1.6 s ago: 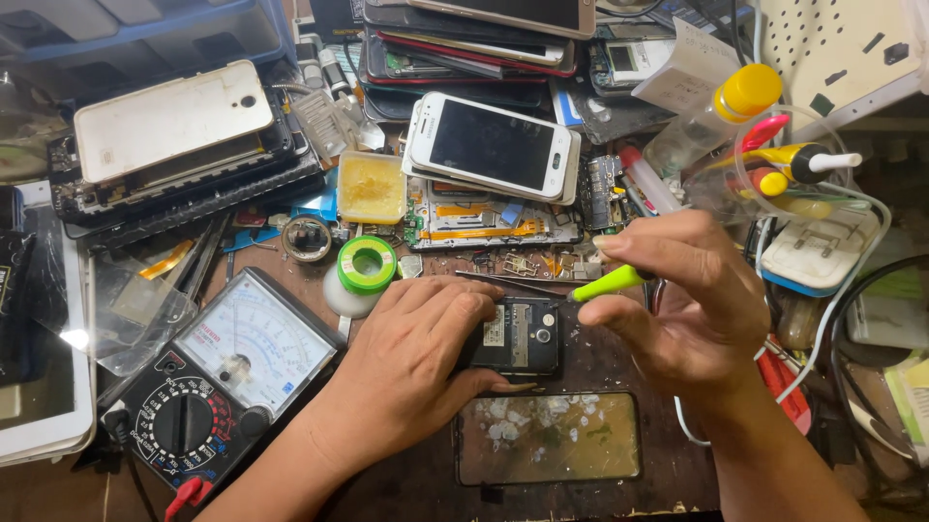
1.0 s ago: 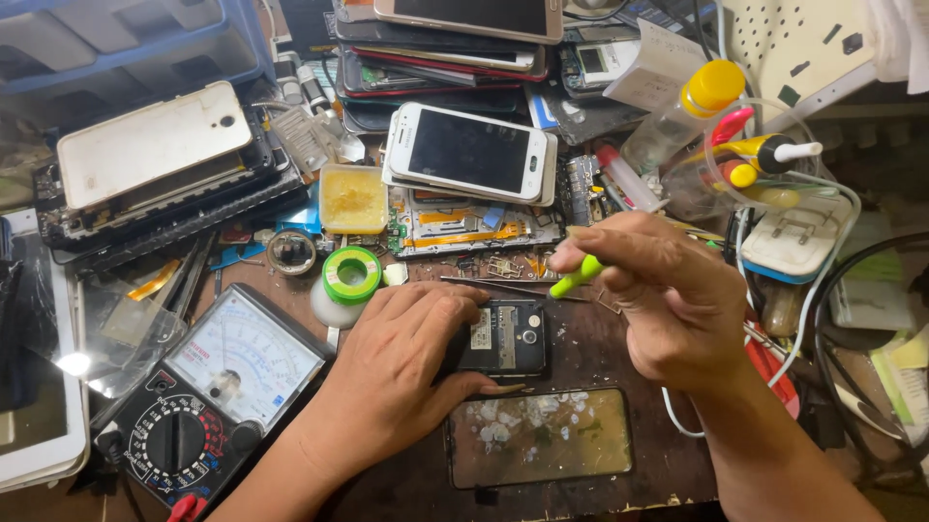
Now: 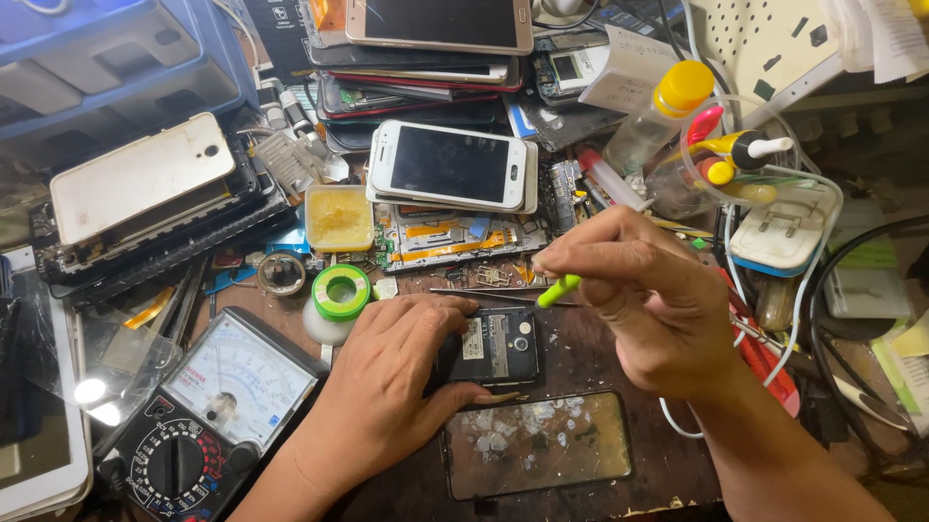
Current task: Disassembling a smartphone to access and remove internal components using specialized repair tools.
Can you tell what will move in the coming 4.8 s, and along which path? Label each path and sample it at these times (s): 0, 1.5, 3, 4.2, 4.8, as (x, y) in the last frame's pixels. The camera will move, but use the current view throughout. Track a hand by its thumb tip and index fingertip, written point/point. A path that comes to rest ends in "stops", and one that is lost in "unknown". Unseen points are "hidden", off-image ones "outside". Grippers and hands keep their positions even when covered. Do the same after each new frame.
green precision screwdriver: (560, 287) (560, 279) (554, 290) (553, 323) (539, 355)
right hand: (578, 281)/(554, 266) (587, 287)/(552, 249) (561, 316)/(548, 269) (544, 320)/(554, 284) (546, 365)/(549, 343)

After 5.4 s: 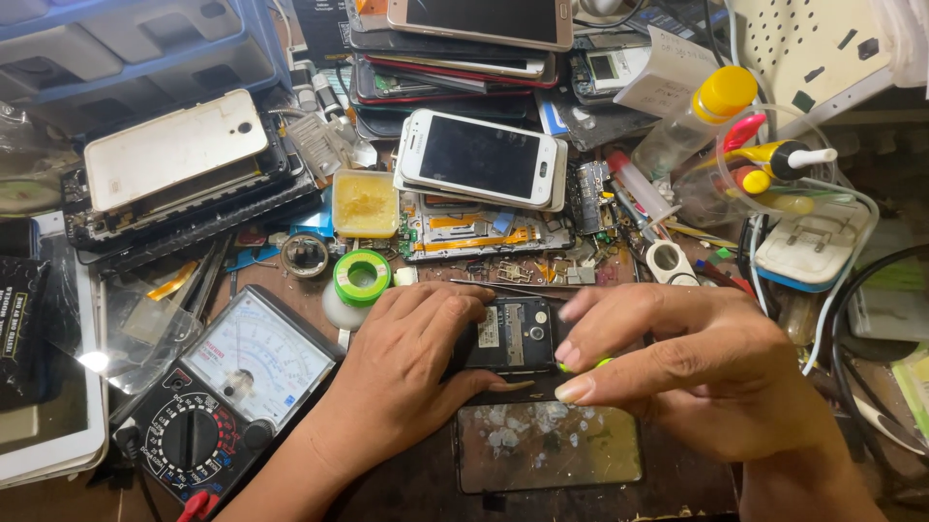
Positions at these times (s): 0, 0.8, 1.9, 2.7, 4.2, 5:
black smartphone without back cover: (488, 334) (491, 338) (508, 337) (509, 335) (499, 337) (499, 337)
left hand: (507, 378)/(482, 318) (511, 390)/(481, 319) (550, 392)/(490, 333) (554, 395)/(489, 333) (533, 385)/(493, 314) (534, 383)/(492, 316)
right hand: (605, 389)/(577, 398) (630, 378)/(563, 355) (618, 390)/(561, 364) (618, 367)/(567, 355) (601, 413)/(557, 353) (581, 398)/(564, 371)

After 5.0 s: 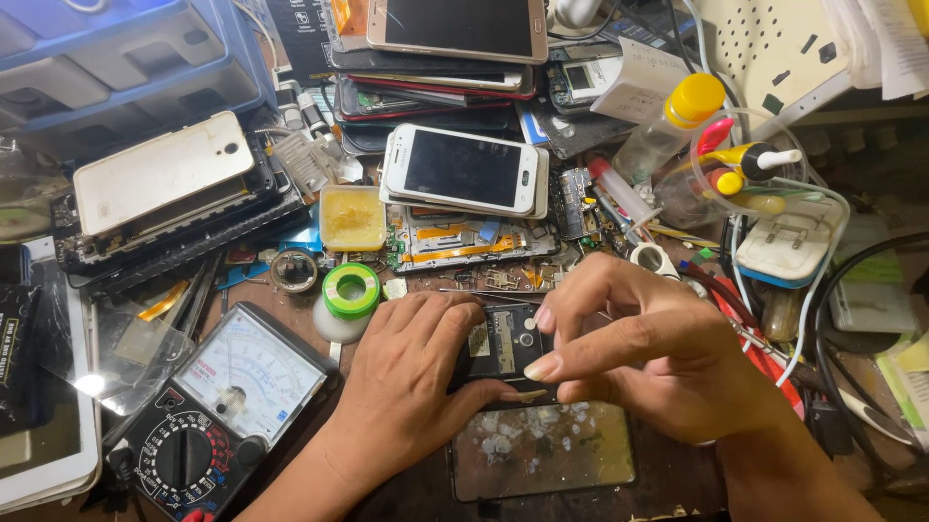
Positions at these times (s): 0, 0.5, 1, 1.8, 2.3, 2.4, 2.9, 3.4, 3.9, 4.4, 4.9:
green precision screwdriver: hidden (553, 360) (574, 335) (581, 244) (557, 259) (555, 259) (529, 255) (524, 261) (614, 242) (610, 259) (568, 300)
black smartphone without back cover: (482, 342) (484, 340) (482, 342) (458, 352) (454, 352) (452, 353) (464, 351) (464, 351) (464, 351) (487, 351) (483, 342)
left hand: (521, 387)/(478, 322) (522, 386)/(479, 322) (521, 385)/(481, 320) (508, 364)/(457, 298) (510, 367)/(458, 284) (510, 370)/(464, 278) (509, 350)/(448, 241) (498, 324)/(466, 227) (513, 359)/(481, 264) (516, 391)/(504, 310) (512, 376)/(497, 307)
right hand: (562, 399)/(544, 373) (578, 364)/(540, 347) (586, 349)/(576, 318) (611, 237)/(653, 211) (587, 255)/(629, 227) (587, 256)/(626, 229) (571, 261)/(604, 246) (567, 269)/(598, 255) (649, 241)/(710, 227) (593, 268)/(594, 232) (547, 310)/(529, 262)

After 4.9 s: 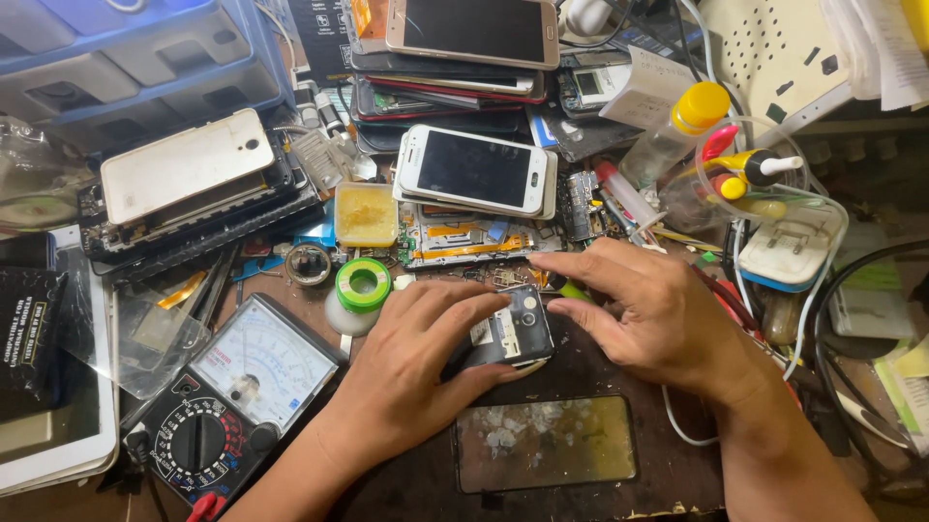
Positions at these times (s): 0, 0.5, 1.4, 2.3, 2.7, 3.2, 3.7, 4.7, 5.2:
green precision screwdriver: (575, 293) (570, 305) (559, 329) stops
black smartphone without back cover: (492, 332) (478, 310) (502, 286) (435, 274) (433, 272) (399, 274) (427, 273) stops
metal tweezers: (540, 291) hidden hidden hidden hidden (551, 215) (650, 241) (651, 270) (641, 296)
left hand: (517, 369)/(503, 302) (504, 349)/(486, 291) (503, 387)/(409, 207) (453, 303)/(399, 232) (451, 298)/(405, 237) (389, 279)/(371, 222) (428, 277)/(399, 239) (448, 293)/(398, 247) (444, 291)/(391, 262)
right hand: (551, 307)/(535, 259) (549, 334)/(547, 296) (573, 285)/(546, 234) (523, 302)/(549, 292) (528, 295)/(543, 285) (587, 242)/(594, 229) (635, 265)/(643, 236) (602, 290)/(630, 271) (581, 301)/(603, 289)

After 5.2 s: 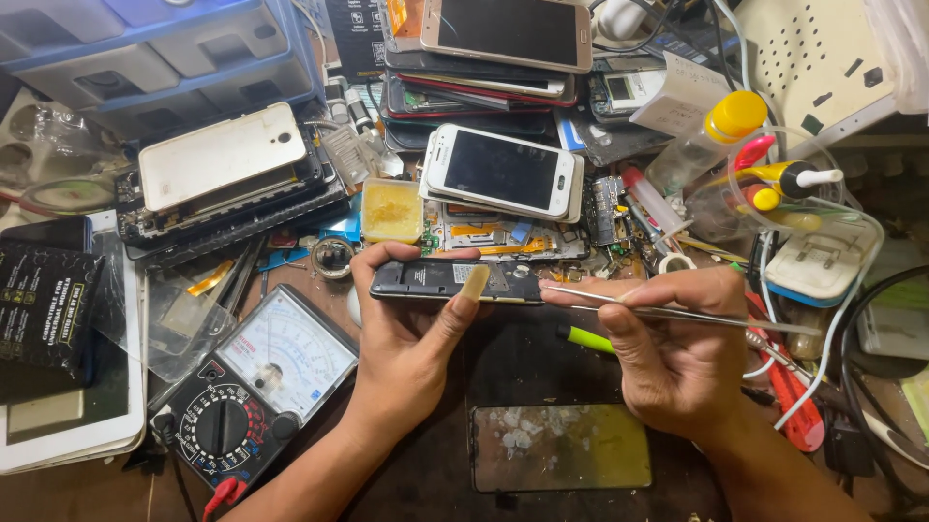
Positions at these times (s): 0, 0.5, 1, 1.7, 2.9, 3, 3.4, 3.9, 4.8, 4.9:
black smartphone without back cover: (454, 281) (456, 281) (463, 279) (458, 273) (450, 287) (450, 287) (449, 287) (451, 283) (490, 302) (490, 302)
metal tweezers: (682, 312) (688, 312) (671, 369) (678, 350) (681, 354) (685, 354) (668, 357) (617, 395) (621, 431) (606, 429)
left hand: (468, 294)/(416, 263) (455, 285)/(425, 257) (469, 291)/(430, 261) (464, 288)/(421, 243) (423, 301)/(424, 243) (420, 299)/(421, 242) (421, 301)/(422, 244) (420, 295)/(429, 246) (523, 337)/(459, 272) (523, 336)/(461, 268)
right hand: (609, 311)/(632, 299) (621, 312)/(654, 294) (601, 341)/(623, 333) (605, 339)/(625, 313) (616, 342)/(614, 317) (617, 344)/(608, 320) (603, 344)/(600, 314) (575, 348)/(576, 340) (572, 432)/(559, 394) (544, 440)/(540, 399)

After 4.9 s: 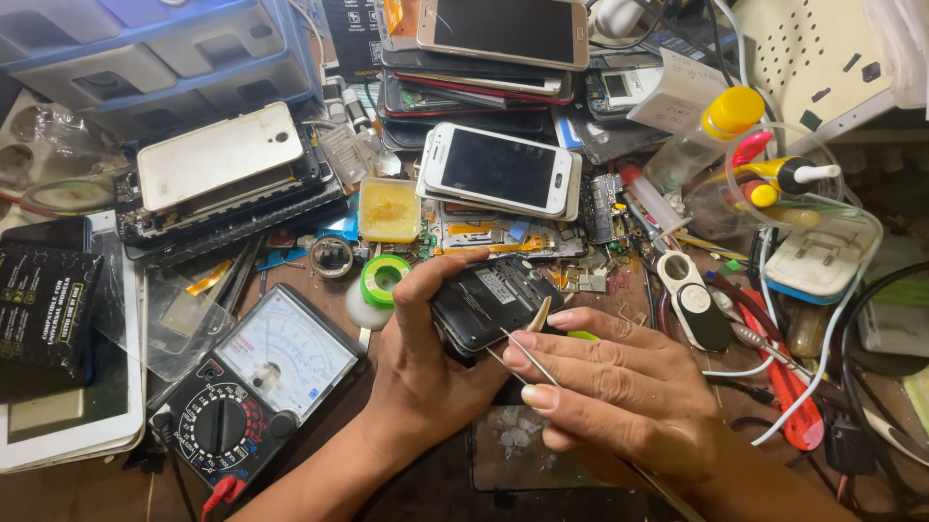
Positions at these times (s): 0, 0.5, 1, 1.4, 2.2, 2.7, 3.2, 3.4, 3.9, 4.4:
black smartphone without back cover: (488, 300) (484, 302) (481, 305) (470, 294) stops
left hand: (521, 334)/(458, 266) (521, 340)/(445, 266) (528, 336)/(451, 278) (518, 315)/(427, 275) (522, 320)/(433, 282) (521, 323)/(435, 282) (518, 330)/(433, 284) (516, 325)/(427, 281) (518, 321)/(428, 280) (521, 318)/(431, 280)
right hand: (541, 437)/(537, 396) (544, 442)/(535, 404) (574, 441)/(537, 376) (560, 434)/(543, 401) (548, 430)/(532, 399) (548, 428)/(527, 399) (550, 423)/(527, 396) (556, 423)/(519, 387) (549, 416)/(527, 387) (550, 413)/(530, 389)

